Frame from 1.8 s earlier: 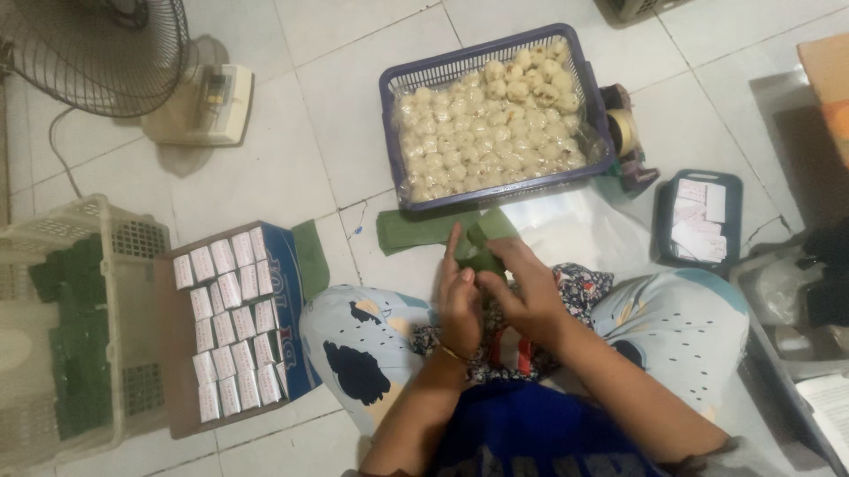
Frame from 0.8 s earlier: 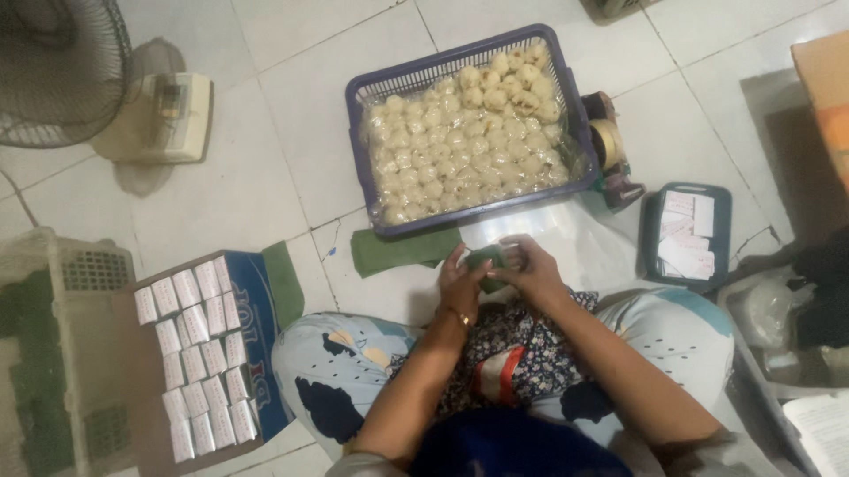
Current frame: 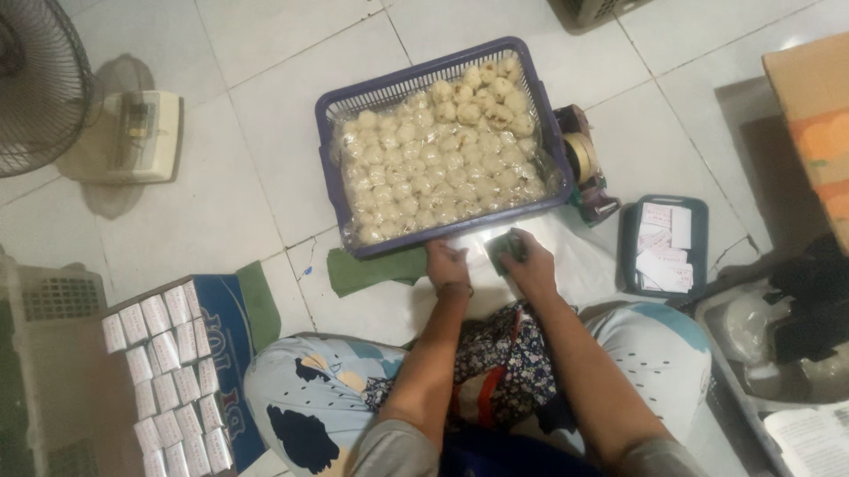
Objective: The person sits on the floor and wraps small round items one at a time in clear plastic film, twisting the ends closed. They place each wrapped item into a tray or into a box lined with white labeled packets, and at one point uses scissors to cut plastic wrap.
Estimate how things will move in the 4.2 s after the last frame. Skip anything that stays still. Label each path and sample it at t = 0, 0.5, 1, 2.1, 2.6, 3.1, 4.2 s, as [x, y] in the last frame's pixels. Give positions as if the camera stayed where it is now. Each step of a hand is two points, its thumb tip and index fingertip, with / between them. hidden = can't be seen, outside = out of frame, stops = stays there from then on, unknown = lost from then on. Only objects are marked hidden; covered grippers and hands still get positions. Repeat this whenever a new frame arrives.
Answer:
green leaf-wrapped packet: [504, 250] [509, 249] [446, 299] [407, 311] [414, 317] [419, 318] [429, 319]
clear plastic film piece: [470, 248] [398, 274] [425, 298] [407, 311] [414, 317] [419, 318] [429, 319]
white printed paper label: hidden hidden hidden hidden hidden [650, 250] [614, 236]
left hand: [467, 239]/[444, 225] [399, 261]/[393, 265] [413, 301]/[421, 294] [413, 303]/[406, 284] [418, 310]/[414, 287] [426, 311]/[421, 289] [440, 312]/[427, 283]
right hand: [495, 250]/[509, 221] [498, 247]/[511, 221] [455, 301]/[460, 277] [641, 243]/[647, 241] [635, 251]/[642, 243] [634, 254]/[644, 242] [634, 243]/[628, 237]

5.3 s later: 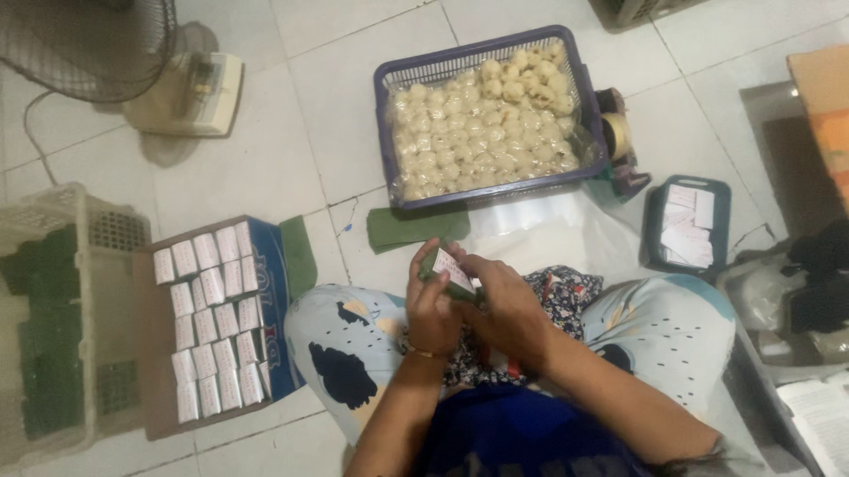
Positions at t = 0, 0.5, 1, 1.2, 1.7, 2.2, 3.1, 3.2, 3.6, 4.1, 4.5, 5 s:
green leaf-wrapped packet: [447, 277] [489, 278] [500, 269] [499, 266] [499, 260] [495, 258] [359, 273] [271, 278] [206, 294] [191, 296] stops
clear plastic film piece: [447, 277] [485, 282] [490, 273] [489, 270] [493, 260] [493, 256] [379, 266] [289, 273] hidden hidden hidden hidden
white printed paper label: [452, 270] hidden hidden hidden hidden [489, 250] [359, 268] [270, 273] [205, 293] [191, 296] stops
translucent plastic wrapping sheet: hidden hidden hidden hidden hidden hidden hidden hidden hidden [497, 264] [484, 263] [338, 123]
left hand: [445, 275]/[437, 246] [465, 270]/[470, 266] [470, 262]/[471, 258] [468, 260]/[468, 256] [494, 276]/[489, 267] [492, 284]/[495, 279] [380, 275]/[360, 268] [307, 281]/[284, 280] [221, 274]/[210, 287] [459, 273]/[440, 261] [461, 263]/[448, 261] [339, 113]/[334, 118]
right hand: [458, 304]/[458, 255] [596, 194]/[606, 175] [629, 175]/[623, 176] [629, 183]/[627, 183] [625, 183]/[627, 187] [510, 263]/[514, 239] [445, 284]/[427, 218] [443, 277]/[433, 214] [515, 250]/[520, 218] [547, 241]/[548, 231] [521, 247]/[520, 238] [508, 250]/[507, 239]

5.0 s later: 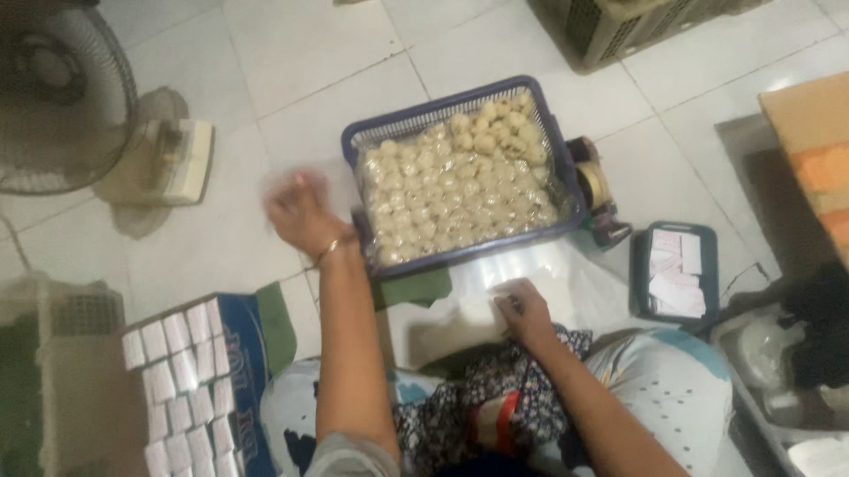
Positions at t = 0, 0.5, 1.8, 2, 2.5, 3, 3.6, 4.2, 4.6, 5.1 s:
translucent plastic wrapping sheet: [308, 188] [526, 148] [448, 318] [452, 315] [433, 312] [439, 311] [462, 309] [489, 303] [516, 299] [448, 322]
pale round dough ball: hidden hidden [466, 304] [450, 310] [435, 314] [437, 318] [464, 312] [502, 303] [530, 297] [433, 328]
green banana leaf wrapper: hidden hidden [383, 301] [383, 301] [383, 301] [383, 301] [383, 301] [398, 288] [391, 304] [404, 395]
left hand: [308, 179]/[303, 183] [532, 166]/[539, 146] [439, 311]/[436, 296] [416, 311]/[424, 289] [431, 317]/[403, 290] [454, 315]/[445, 283] [444, 297]/[461, 295] [382, 289]/[350, 276] [378, 291]/[374, 289] [397, 310]/[440, 299]
right hand: [495, 298]/[494, 287] [489, 302]/[489, 290] [464, 319]/[467, 288] [443, 335]/[447, 303] [443, 323]/[440, 313] [450, 343]/[450, 313] [476, 325]/[473, 307] [503, 314]/[497, 295] [515, 304]/[516, 288] [443, 330]/[443, 313]

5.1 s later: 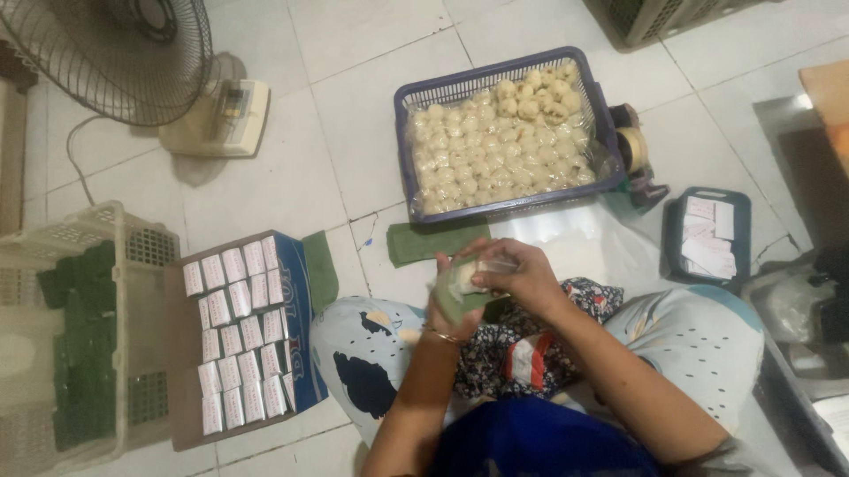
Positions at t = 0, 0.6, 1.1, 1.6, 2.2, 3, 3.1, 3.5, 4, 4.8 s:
green banana leaf wrapper: [462, 291] [484, 252] [495, 253] [503, 277] [556, 223] [501, 235] [501, 238] [493, 255] [472, 278] [482, 277]
clear plastic film piece: hidden hidden hidden hidden [512, 242] [453, 263] [465, 261] [479, 265] [453, 289] [464, 286]
left hand: [436, 257]/[476, 251] [480, 258]/[467, 234] [479, 262]/[472, 237] [490, 276]/[480, 273] [515, 241]/[498, 223] [448, 253]/[451, 246] [458, 253]/[460, 245] [485, 261]/[471, 240] [463, 281]/[456, 266] [473, 277]/[461, 258]
right hand: [479, 278]/[478, 264] [490, 259]/[502, 225] [497, 264]/[496, 241] [499, 284]/[515, 283] [536, 238]/[548, 223] [499, 251]/[505, 237] [496, 254]/[503, 242] [503, 256]/[498, 249] [656, 245]/[657, 239] [689, 227]/[704, 231]

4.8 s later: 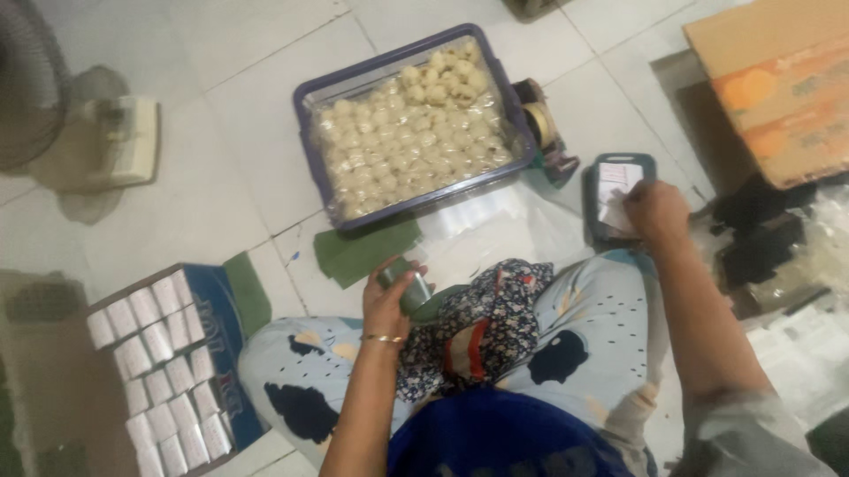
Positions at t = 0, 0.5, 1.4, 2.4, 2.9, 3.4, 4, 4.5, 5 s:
green banana leaf wrapper: [406, 285] [411, 289] [388, 296] [443, 271] [444, 264] [440, 258] [420, 283] [267, 306] [146, 361]
clear plastic film piece: [406, 285] [415, 285] [396, 291] [444, 274] [444, 266] [444, 257] [434, 277] [289, 297] [159, 357]
white printed paper label: [618, 212] [437, 265] [388, 289] hidden hidden [438, 246] [335, 281] [265, 304] [146, 361]
left hand: [413, 274]/[399, 256] [420, 277]/[405, 254] [399, 268]/[378, 256] [422, 263]/[425, 260] [425, 263]/[424, 260] [450, 276]/[447, 273] [436, 289]/[429, 280] [290, 302]/[272, 296] [164, 349]/[147, 355]
right hand: [611, 191]/[625, 193] [447, 259]/[444, 244] [414, 293]/[403, 258] [566, 154]/[563, 155] [572, 169]/[574, 166] [499, 229]/[494, 213] [451, 281]/[438, 260] [399, 286]/[379, 218] [443, 275]/[441, 229]

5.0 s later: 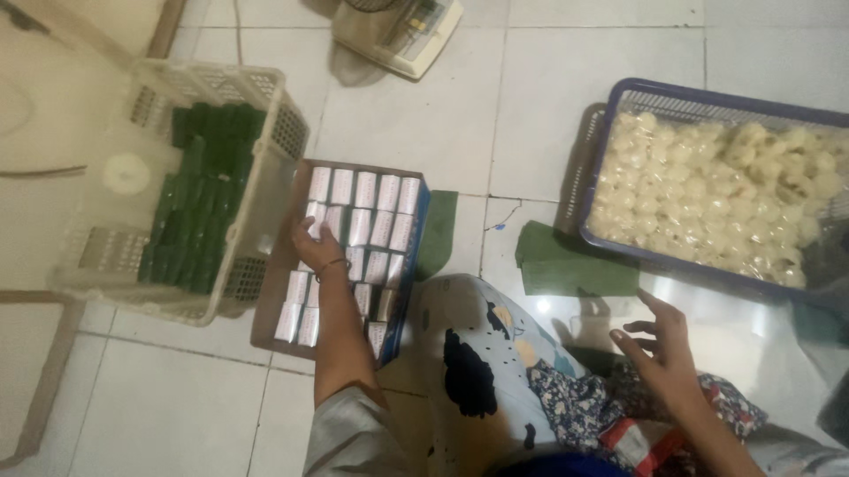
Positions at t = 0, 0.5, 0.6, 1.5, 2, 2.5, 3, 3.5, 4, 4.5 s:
translucent plastic wrapping sheet: hidden hidden [643, 333] [643, 333] [618, 307] [626, 215] [776, 174] [826, 105] [729, 168] [682, 206]
left hand: [323, 216]/[309, 211] [377, 190]/[321, 177] [453, 214]/[432, 202] [600, 311]/[587, 274] [627, 314]/[623, 307] [587, 169]/[585, 166] [773, 163]/[767, 134] [820, 109]/[848, 84] [720, 201]/[740, 187] [680, 229]/[680, 215]
right hand: [616, 335]/[642, 291] [710, 343]/[745, 322] [718, 339]/[745, 326] [779, 340]/[821, 340] [643, 335]/[641, 328] [665, 326]/[655, 302] [641, 319]/[633, 301] [632, 317]/[628, 301] [617, 319]/[614, 303] [634, 306]/[633, 295]

